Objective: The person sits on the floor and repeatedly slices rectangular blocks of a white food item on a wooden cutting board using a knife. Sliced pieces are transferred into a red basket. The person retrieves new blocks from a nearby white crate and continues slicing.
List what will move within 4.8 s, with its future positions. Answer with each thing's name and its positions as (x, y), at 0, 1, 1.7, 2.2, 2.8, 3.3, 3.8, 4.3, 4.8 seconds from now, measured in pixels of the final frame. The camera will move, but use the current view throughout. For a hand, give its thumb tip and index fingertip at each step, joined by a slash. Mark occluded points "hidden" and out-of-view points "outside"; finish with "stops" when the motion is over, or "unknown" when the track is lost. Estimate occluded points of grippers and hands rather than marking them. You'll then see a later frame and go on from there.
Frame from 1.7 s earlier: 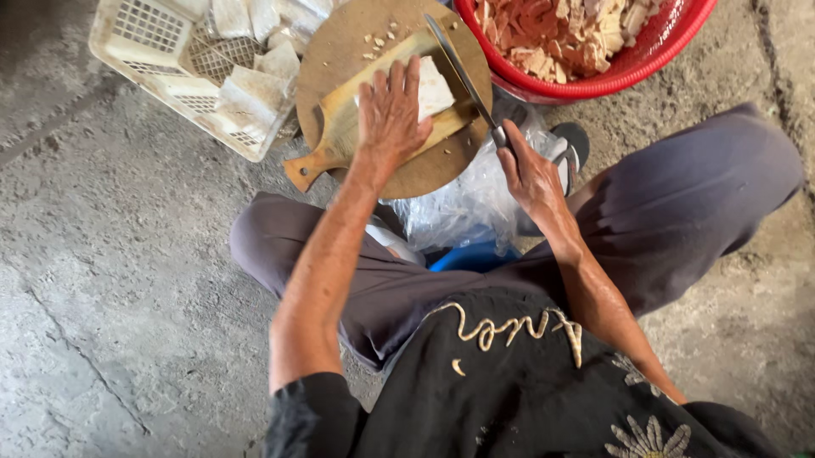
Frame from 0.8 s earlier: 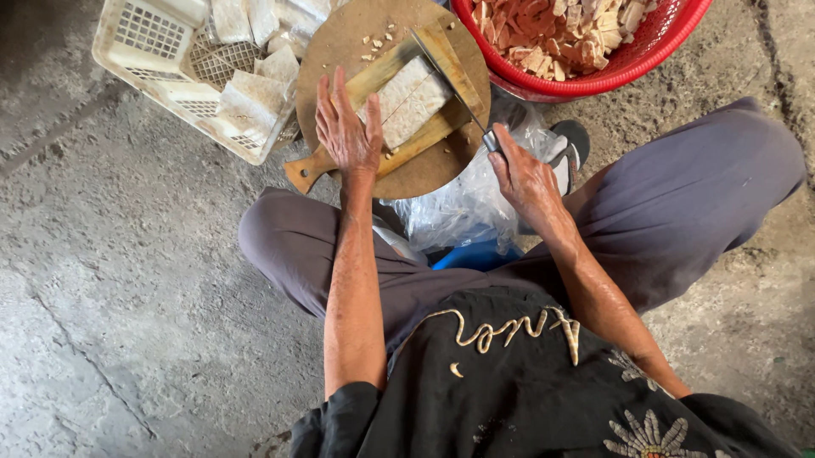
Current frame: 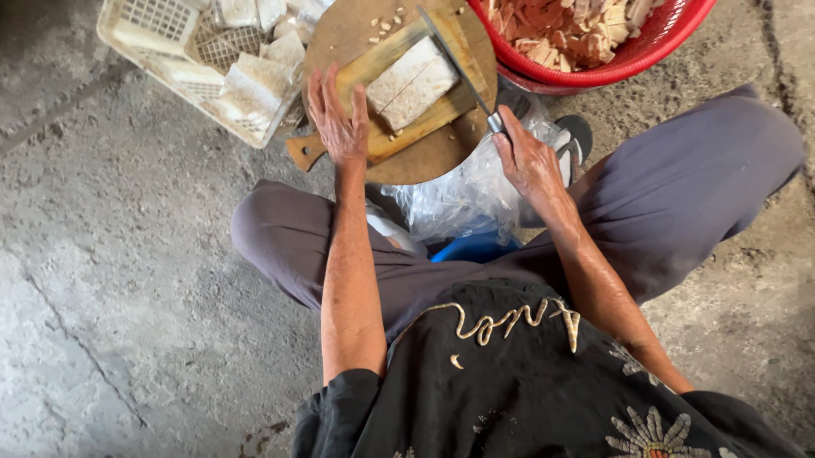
knife with dark handle: (463, 76) (448, 55) (452, 56) (465, 83) (471, 91) (469, 106) (473, 94) (446, 73) (471, 104)
left hand: (357, 86)/(333, 66) (360, 101)/(341, 89) (440, 102)/(425, 53) (441, 103)/(423, 50) (436, 101)/(422, 49) (422, 97)/(416, 54) stops
right hand: (496, 136)/(504, 104) (484, 116)/(490, 83) (484, 108)/(487, 72) (491, 140)/(496, 103) (497, 153)/(503, 117) (508, 169)/(511, 130) (513, 157)/(519, 118) (487, 136)/(489, 98) (513, 168)/(517, 128)

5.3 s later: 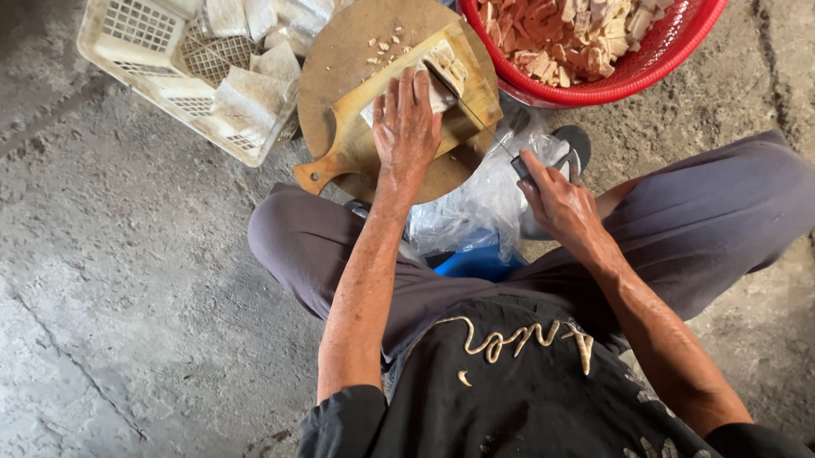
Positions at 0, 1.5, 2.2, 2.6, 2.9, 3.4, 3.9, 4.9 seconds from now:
knife with dark handle: (479, 123) (535, 85) (480, 124) (465, 95) (488, 119) (476, 112) (454, 86) (491, 117)
right hand: (521, 186)/(525, 148) (553, 141)/(555, 113) (522, 185)/(525, 147) (505, 162)/(511, 125) (529, 185)/(536, 149) (520, 178)/(523, 141) (499, 147)/(502, 112) (526, 174)/(531, 140)

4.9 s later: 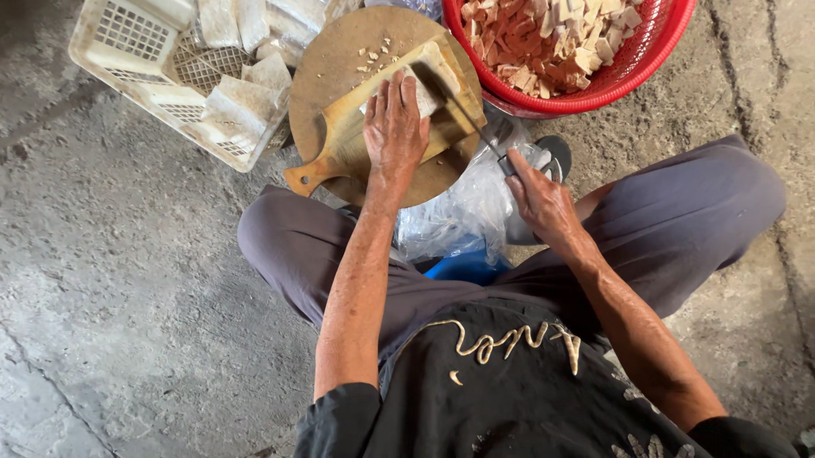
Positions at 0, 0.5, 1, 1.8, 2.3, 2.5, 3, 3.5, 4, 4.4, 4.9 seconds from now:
knife with dark handle: (472, 125) (438, 107) (460, 127) (458, 125) (517, 78) (484, 97) (455, 126) (458, 121) (433, 103) (453, 125) (449, 118)
right hand: (507, 179)/(511, 147) (480, 164)/(481, 130) (501, 184)/(502, 148) (504, 183)/(503, 151) (538, 135)/(544, 103) (519, 157)/(516, 139) (498, 184)/(500, 147) (495, 174)/(498, 140) (470, 155)/(470, 119) (499, 181)/(499, 145) (488, 170)/(489, 137)

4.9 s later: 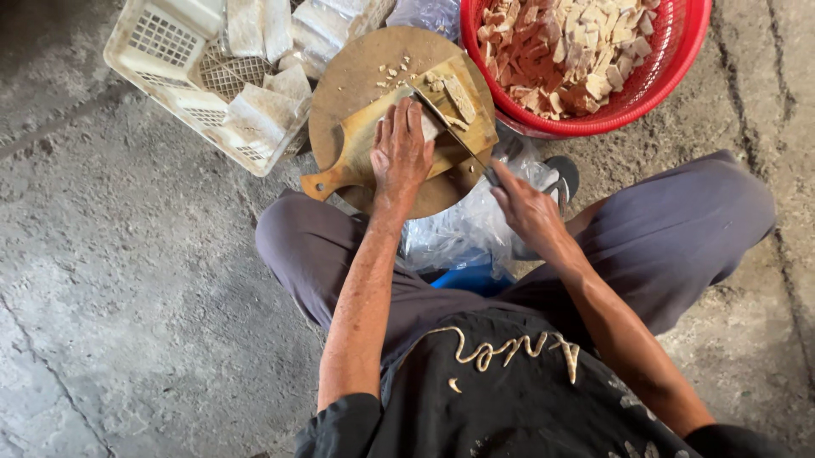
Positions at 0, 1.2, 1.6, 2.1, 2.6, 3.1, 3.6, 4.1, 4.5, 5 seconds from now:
knife with dark handle: (457, 139) (501, 108) (489, 107) (490, 101) (494, 108) (463, 140) (456, 132) (497, 167) (453, 133) (467, 136)
white rectangular food block: (409, 122) (418, 127) (418, 123) (417, 120) (422, 120) (412, 124) (416, 122) (446, 148) (410, 119) (414, 121)
left hand: (429, 144)/(415, 103) (434, 150)/(417, 107) (435, 144)/(421, 105) (431, 143)/(421, 104) (433, 145)/(421, 103) (429, 147)/(419, 106) (430, 144)/(418, 104) (457, 164)/(453, 133) (427, 140)/(415, 99) (429, 140)/(414, 103)
right hand: (493, 190)/(495, 158) (529, 172)/(536, 139) (508, 161)/(520, 129) (508, 161)/(519, 130) (515, 165)/(525, 131) (500, 190)/(502, 157) (489, 182)/(490, 149) (528, 221)/(531, 190) (492, 191)/(492, 158) (503, 192)/(506, 158)

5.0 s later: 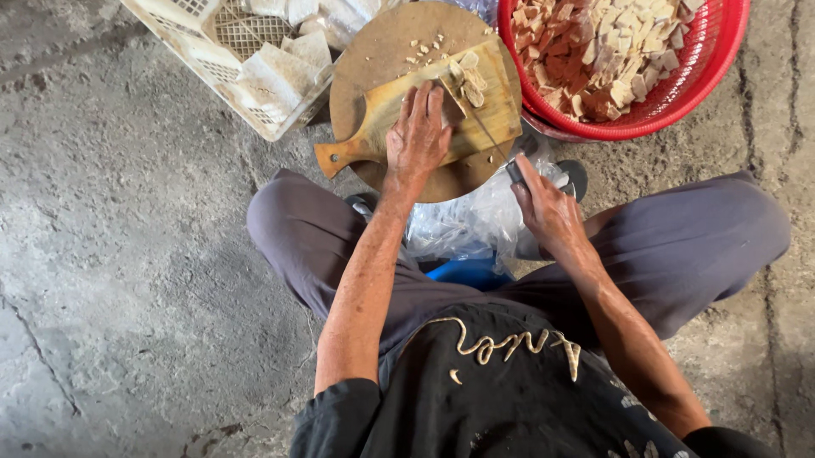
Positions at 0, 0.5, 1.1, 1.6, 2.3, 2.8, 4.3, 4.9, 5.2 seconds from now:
knife with dark handle: (485, 131) (471, 128) (463, 128) (474, 144) (479, 129) (459, 119) (474, 147) (477, 141) (469, 144)
right hand: (515, 191)/(522, 157) (502, 182)/(506, 148) (495, 184)/(499, 152) (514, 207)/(518, 173) (514, 188)/(518, 156) (489, 175)/(491, 142) (514, 206)/(515, 173) (512, 198)/(516, 165) (507, 203)/(508, 170)

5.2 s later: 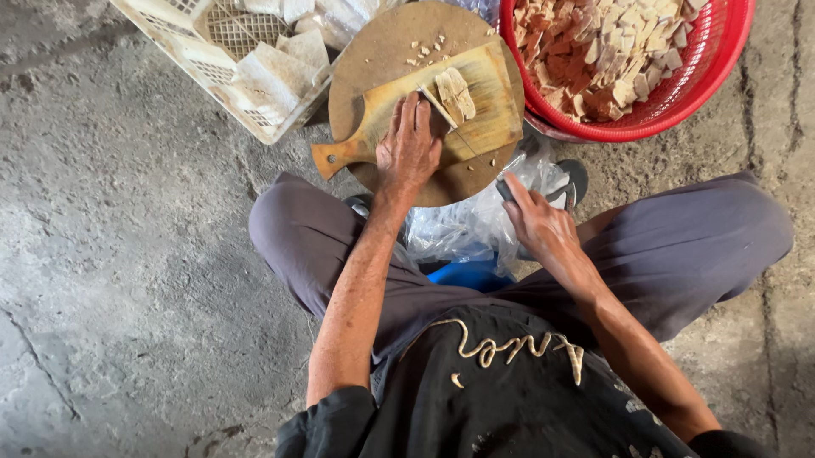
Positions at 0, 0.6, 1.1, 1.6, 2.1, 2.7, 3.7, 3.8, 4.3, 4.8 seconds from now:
knife with dark handle: (469, 145) (480, 137) (452, 124) (475, 129) (472, 143) (476, 142) (467, 148) (461, 140) (488, 137) (474, 148)
right hand: (507, 205)/(508, 172) (518, 199)/(521, 169) (486, 179)/(486, 148) (509, 186)/(512, 158) (506, 196)/(508, 165) (515, 203)/(518, 173) (510, 205)/(511, 173) (500, 194)/(501, 162) (524, 199)/(526, 172) (511, 204)/(517, 172)

